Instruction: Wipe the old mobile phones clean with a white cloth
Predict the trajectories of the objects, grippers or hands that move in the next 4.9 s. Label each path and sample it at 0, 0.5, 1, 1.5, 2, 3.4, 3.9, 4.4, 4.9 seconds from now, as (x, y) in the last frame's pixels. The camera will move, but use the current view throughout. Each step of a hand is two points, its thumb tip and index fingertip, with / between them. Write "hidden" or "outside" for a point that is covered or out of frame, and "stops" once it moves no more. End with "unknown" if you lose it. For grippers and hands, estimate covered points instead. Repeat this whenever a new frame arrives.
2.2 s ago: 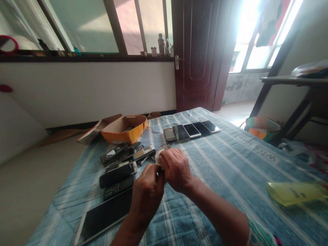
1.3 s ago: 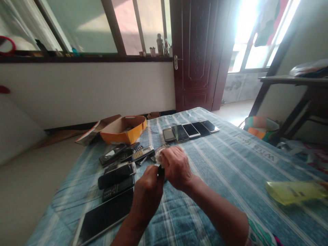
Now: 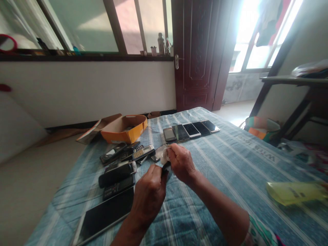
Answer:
black smartphone: (165, 169) (162, 175) (167, 170) (167, 172) (167, 172) (167, 173) (164, 177) (169, 171) (166, 175)
white cloth: (165, 156) (158, 160) (167, 162) (172, 168) (173, 166) (169, 163) (159, 166) (175, 167) (165, 165)
left hand: (165, 171)/(165, 177) (162, 174)/(165, 175) (162, 176)/(164, 183) (163, 177)/(163, 184) (164, 177)/(163, 186) (165, 176)/(164, 184) stops
right hand: (169, 149)/(169, 158) (161, 156)/(161, 166) (171, 149)/(173, 158) (171, 155)/(174, 163) (173, 154)/(174, 161) (169, 154)/(171, 163) (162, 164)/(163, 172) (172, 153)/(174, 161) (166, 159)/(171, 167)

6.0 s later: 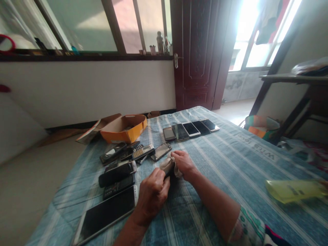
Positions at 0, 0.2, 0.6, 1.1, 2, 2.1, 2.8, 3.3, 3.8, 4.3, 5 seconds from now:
black smartphone: (168, 171) (165, 175) (167, 172) (165, 177) (165, 175) (165, 177) (164, 177) (167, 173) (164, 178) (163, 181) (160, 184)
white cloth: (175, 166) (162, 164) (167, 163) (159, 165) (161, 162) (160, 164) (159, 165) (167, 162) (162, 168) (168, 163) (160, 171)
left hand: (166, 176)/(166, 184) (164, 175)/(165, 182) (165, 176)/(165, 184) (164, 176)/(165, 182) (165, 175)/(165, 182) (164, 176)/(164, 182) (165, 175)/(165, 181) (165, 176)/(165, 183) (163, 178)/(162, 185) (159, 190)/(157, 197) (156, 189)/(156, 195)
right hand: (172, 153)/(173, 160) (165, 159)/(168, 166) (168, 156)/(171, 163) (163, 161)/(165, 170) (166, 157)/(167, 164) (162, 161)/(164, 169) (162, 163)/(164, 171) (169, 155)/(170, 164) (165, 160)/(166, 167) (171, 154)/(173, 162) (163, 162)/(164, 168)

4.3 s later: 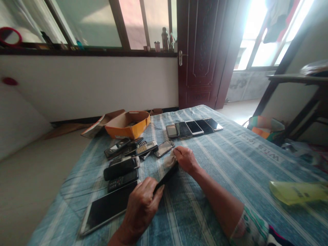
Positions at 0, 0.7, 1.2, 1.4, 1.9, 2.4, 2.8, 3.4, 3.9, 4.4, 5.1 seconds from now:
black smartphone: (166, 177) (163, 179) (158, 183) (157, 184) (163, 178) (159, 181) (162, 179) (163, 179) (157, 186) (163, 179) (165, 177)
white cloth: (171, 160) (164, 167) (155, 171) (154, 174) (163, 165) (157, 171) (162, 166) (164, 167) (153, 173) (163, 167) (168, 163)
right hand: (175, 151)/(176, 159) (166, 158)/(168, 164) (157, 166)/(161, 173) (155, 169)/(159, 176) (163, 158)/(167, 164) (159, 165)/(164, 172) (162, 160)/(166, 166) (165, 158)/(170, 166) (152, 172)/(159, 178) (164, 161)/(168, 168) (168, 156)/(172, 163)

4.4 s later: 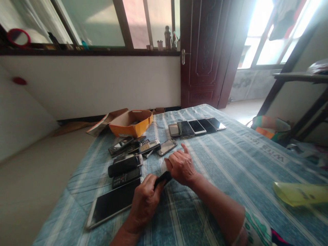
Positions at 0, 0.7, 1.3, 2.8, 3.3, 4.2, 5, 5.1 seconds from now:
black smartphone: (166, 177) (167, 175) (162, 183) (160, 187) (161, 183) (169, 180) (169, 181) (168, 184)
white cloth: (165, 165) (170, 162) (159, 172) (156, 171) (159, 170) (154, 172) (151, 175) (155, 176)
left hand: (163, 180)/(161, 187) (163, 180)/(161, 187) (163, 184)/(161, 190) (162, 185)/(162, 188) (162, 184)/(161, 189) (161, 185)/(164, 187) stops
right hand: (166, 159)/(171, 166) (170, 154)/(174, 161) (160, 165)/(166, 171) (155, 171)/(161, 176) (161, 164)/(166, 171) (155, 174)/(162, 181) (153, 177)/(160, 185) (156, 174)/(162, 182)

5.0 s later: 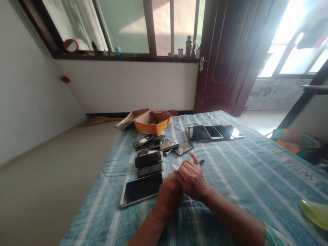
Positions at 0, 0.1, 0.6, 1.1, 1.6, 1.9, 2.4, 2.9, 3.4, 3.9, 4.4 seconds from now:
white cloth: (175, 168) (177, 169) (180, 168) (184, 166) (176, 172) (179, 169) (193, 160) (179, 170) (182, 164) stops
left hand: (181, 182)/(184, 182) (181, 181)/(184, 182) (181, 182)/(182, 185) (182, 183)/(181, 187) (184, 183)/(185, 183) (184, 183)/(184, 186) (185, 181)/(182, 189) (185, 183)/(186, 187) stops
right hand: (177, 170)/(181, 178) (179, 168)/(183, 176) (183, 163)/(187, 173) (187, 158)/(190, 168) (177, 169)/(182, 178) (181, 163)/(187, 174) (196, 150)/(199, 162) (183, 161)/(188, 173) (189, 154)/(194, 167) stops

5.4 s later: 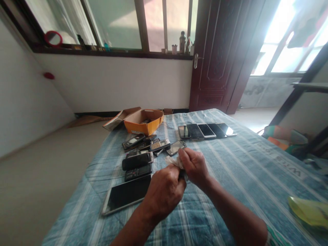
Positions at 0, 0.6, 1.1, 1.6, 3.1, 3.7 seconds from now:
black smartphone: (182, 175) (182, 174) (184, 168) (184, 172) hidden (185, 171)
white cloth: (177, 163) (176, 160) (179, 157) (180, 156) (176, 155) (179, 155)
left hand: (180, 178)/(181, 183) (182, 177)/(182, 181) (184, 173)/(183, 178) (183, 174)/(187, 175) (183, 174)/(187, 176) (185, 171)/(187, 175)
right hand: (181, 150)/(188, 164) (182, 149)/(189, 163) (187, 143)/(188, 155) (186, 146)/(192, 160) (177, 155)/(183, 169) (182, 149)/(190, 163)

